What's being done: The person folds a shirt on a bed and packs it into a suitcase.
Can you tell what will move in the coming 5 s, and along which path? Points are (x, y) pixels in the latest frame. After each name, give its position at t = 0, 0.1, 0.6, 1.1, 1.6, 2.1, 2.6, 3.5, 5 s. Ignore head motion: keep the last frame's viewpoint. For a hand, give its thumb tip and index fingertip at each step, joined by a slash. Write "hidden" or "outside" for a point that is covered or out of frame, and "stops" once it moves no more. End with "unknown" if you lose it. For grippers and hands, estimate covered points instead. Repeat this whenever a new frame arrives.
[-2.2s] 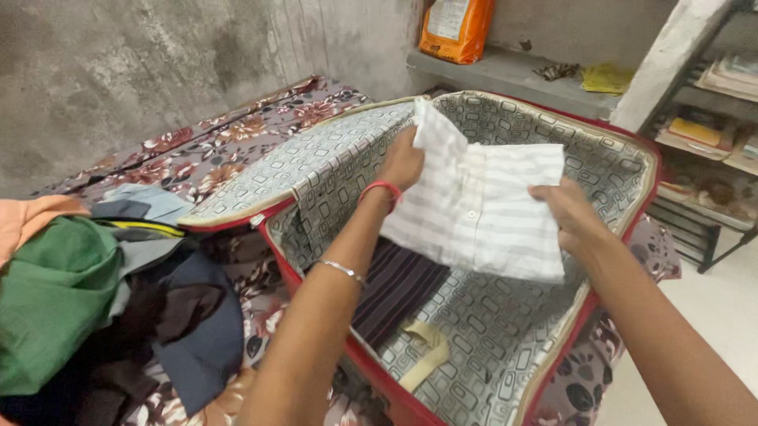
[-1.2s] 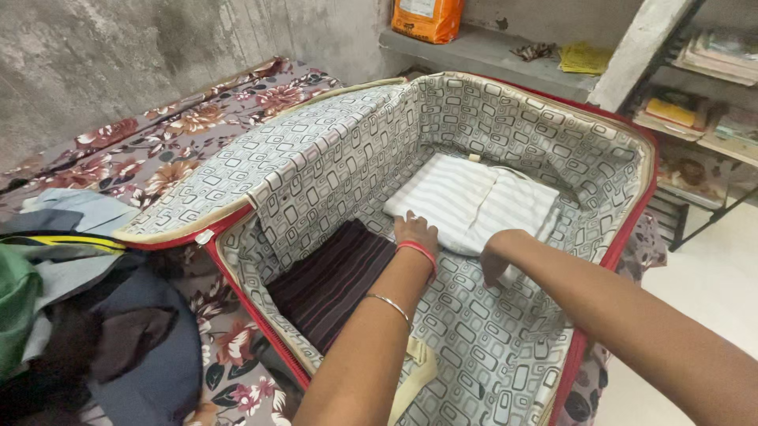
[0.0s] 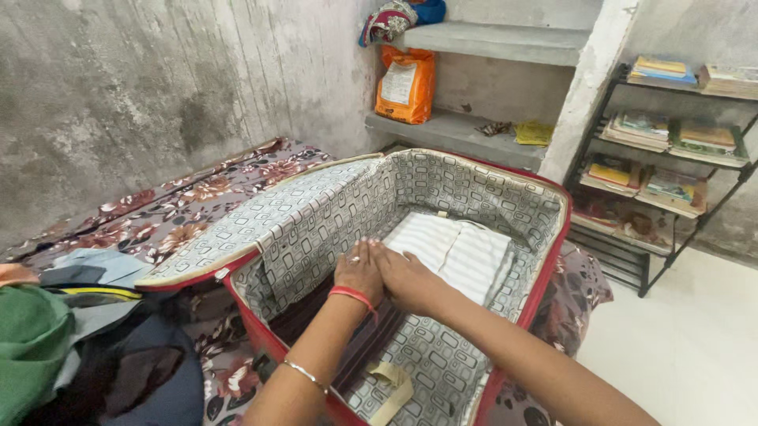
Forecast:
orange button-up shirt: (14, 275) (14, 275) (14, 275) (14, 275) (14, 275) (14, 275) (14, 275) (14, 275) outside
left hand: (377, 274)/(371, 240) (358, 281)/(350, 246) (157, 396)/(140, 346) outside outside outside outside outside outside
right hand: (391, 286)/(376, 244) (371, 291)/(352, 250) (161, 387)/(134, 350) outside outside outside outside outside outside

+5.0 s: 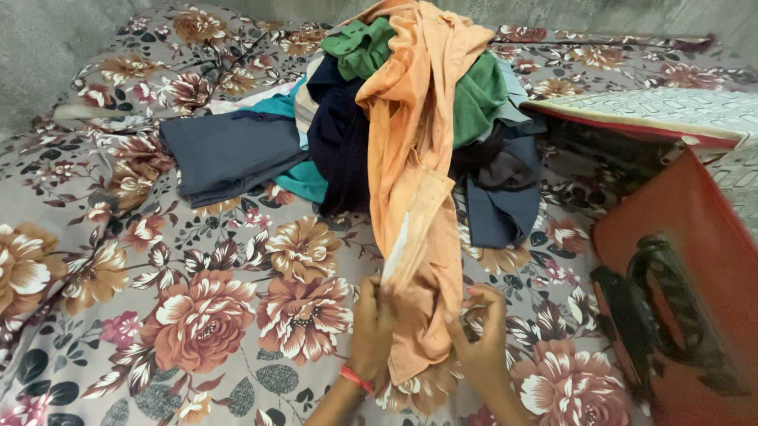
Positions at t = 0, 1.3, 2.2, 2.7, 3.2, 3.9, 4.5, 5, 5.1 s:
orange button-up shirt: (415, 201) (443, 282) (453, 316) (395, 298) (392, 303) (544, 330) (411, 292) (420, 312) (422, 312)
left hand: (388, 286)/(388, 291) (417, 347)/(422, 299) (368, 258)/(363, 243) (363, 255)/(337, 242) (414, 292)/(393, 233) (455, 313)/(469, 287) (398, 265)/(381, 250) (391, 299)/(388, 266) (414, 325)/(416, 303)
right hand: (447, 312)/(470, 288) (562, 301)/(572, 283) (572, 293)/(568, 282) (525, 303)/(550, 288) (491, 342)/(488, 304) (543, 297)/(589, 252) (439, 295)/(448, 281) (462, 338)/(463, 327) (447, 360)/(452, 348)

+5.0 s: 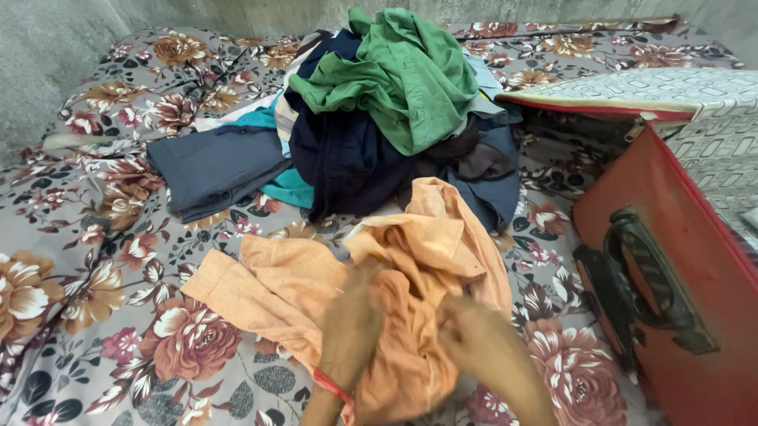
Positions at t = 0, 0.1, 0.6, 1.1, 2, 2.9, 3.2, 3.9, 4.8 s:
orange button-up shirt: (397, 302) (397, 299) (387, 316) (389, 312) (390, 329) (387, 262) (379, 287) (391, 277) (370, 330)
left hand: (377, 294)/(373, 263) (399, 317)/(402, 296) (358, 275)/(353, 255) (376, 276)/(363, 264) (406, 311)/(404, 273) (284, 270)/(282, 270) (270, 267)/(268, 262) (267, 269)/(273, 266) (237, 250)/(240, 240)
right hand: (446, 326)/(446, 315) (433, 348)/(439, 336) (453, 287)/(431, 249) (447, 311)/(445, 301) (412, 298)/(407, 267) (480, 282)/(497, 252) (456, 291)/(460, 270) (541, 247)/(543, 240) (470, 395)/(461, 321)

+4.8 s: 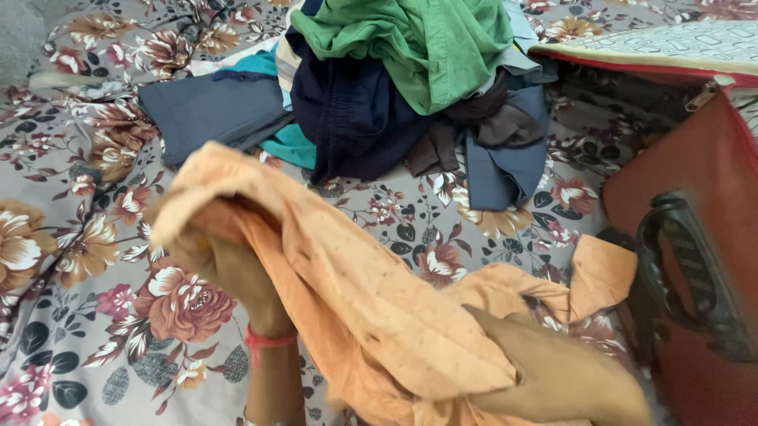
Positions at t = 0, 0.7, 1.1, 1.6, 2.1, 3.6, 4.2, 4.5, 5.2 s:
orange button-up shirt: (373, 308) (420, 283) (414, 281) (407, 282) (429, 292) (428, 313) (406, 319) (412, 310) (427, 285)
left hand: (225, 213)/(229, 203) (363, 208)/(325, 196) (344, 220)/(326, 215) (250, 190)/(264, 208) (365, 221)/(355, 224) (369, 245)/(372, 247) (367, 255)/(368, 255) (364, 254)/(365, 258) (396, 276)/(404, 280)
right hand: (477, 379)/(473, 300) (408, 341)/(426, 311) (405, 310)/(424, 296) (447, 341)/(437, 316) (402, 328)/(407, 317) (449, 260)/(454, 253) (422, 291)/(415, 286) (413, 218)/(394, 191) (476, 126)/(472, 137)

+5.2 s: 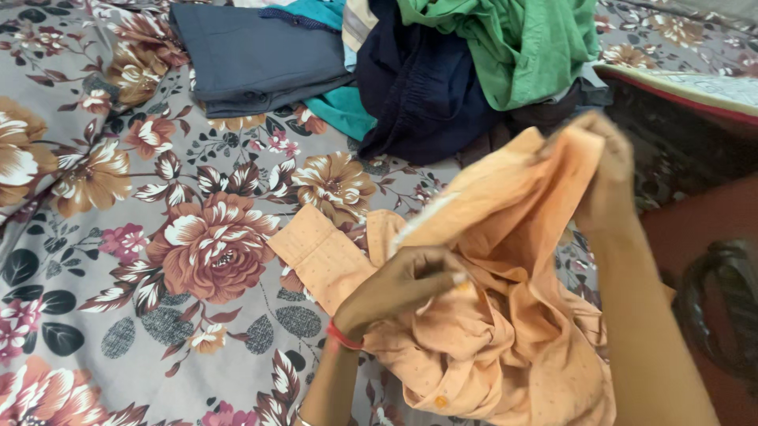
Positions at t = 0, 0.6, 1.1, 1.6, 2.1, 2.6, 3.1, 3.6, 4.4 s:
orange button-up shirt: (491, 290) (467, 324) (471, 323) (474, 330) (476, 335) (478, 333) stops
left hand: (460, 275)/(464, 280) (436, 248)/(436, 245) (452, 255)/(442, 259) (468, 269)/(456, 273) (473, 288)/(457, 273) (458, 279)/(449, 274) (466, 274)/(461, 273) (476, 295)/(469, 287) (472, 287)/(471, 265)
right hand: (580, 132)/(571, 143) (472, 282)/(469, 263) (469, 290)/(460, 279) (466, 294)/(472, 278) (471, 289)/(476, 277) (476, 290)/(478, 276) (477, 288)/(479, 280) (481, 287)/(482, 282) (487, 283)/(489, 270)

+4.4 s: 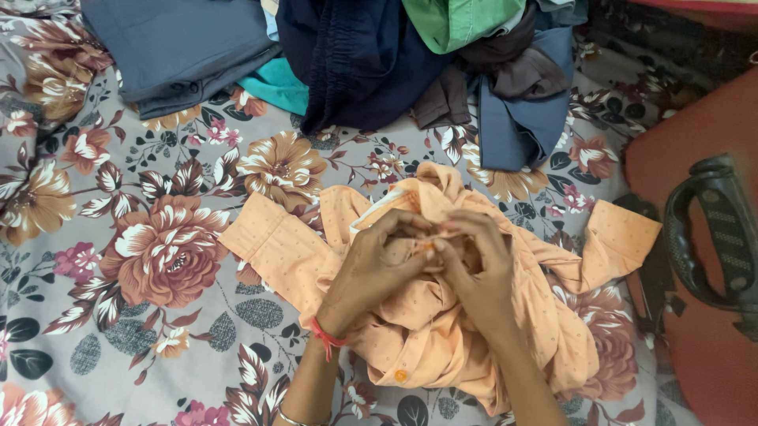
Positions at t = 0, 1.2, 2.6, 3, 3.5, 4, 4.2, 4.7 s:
orange button-up shirt: (441, 296) (428, 275) (445, 262) (441, 270) (421, 277) (425, 278) (424, 277) (427, 284)
left hand: (425, 251)/(424, 228) (335, 169)/(325, 165) (427, 222)/(405, 207) (409, 249)/(399, 248) (374, 233)/(361, 225) (378, 233)/(375, 219) (391, 228)/(381, 219) (396, 226)/(387, 218)
right hand: (444, 244)/(444, 229) (441, 309)/(453, 311) (498, 280)/(506, 268) (481, 317)/(488, 315) (414, 228)/(400, 208) (400, 224)/(406, 209) (403, 222)/(407, 210) (409, 224)/(411, 213)

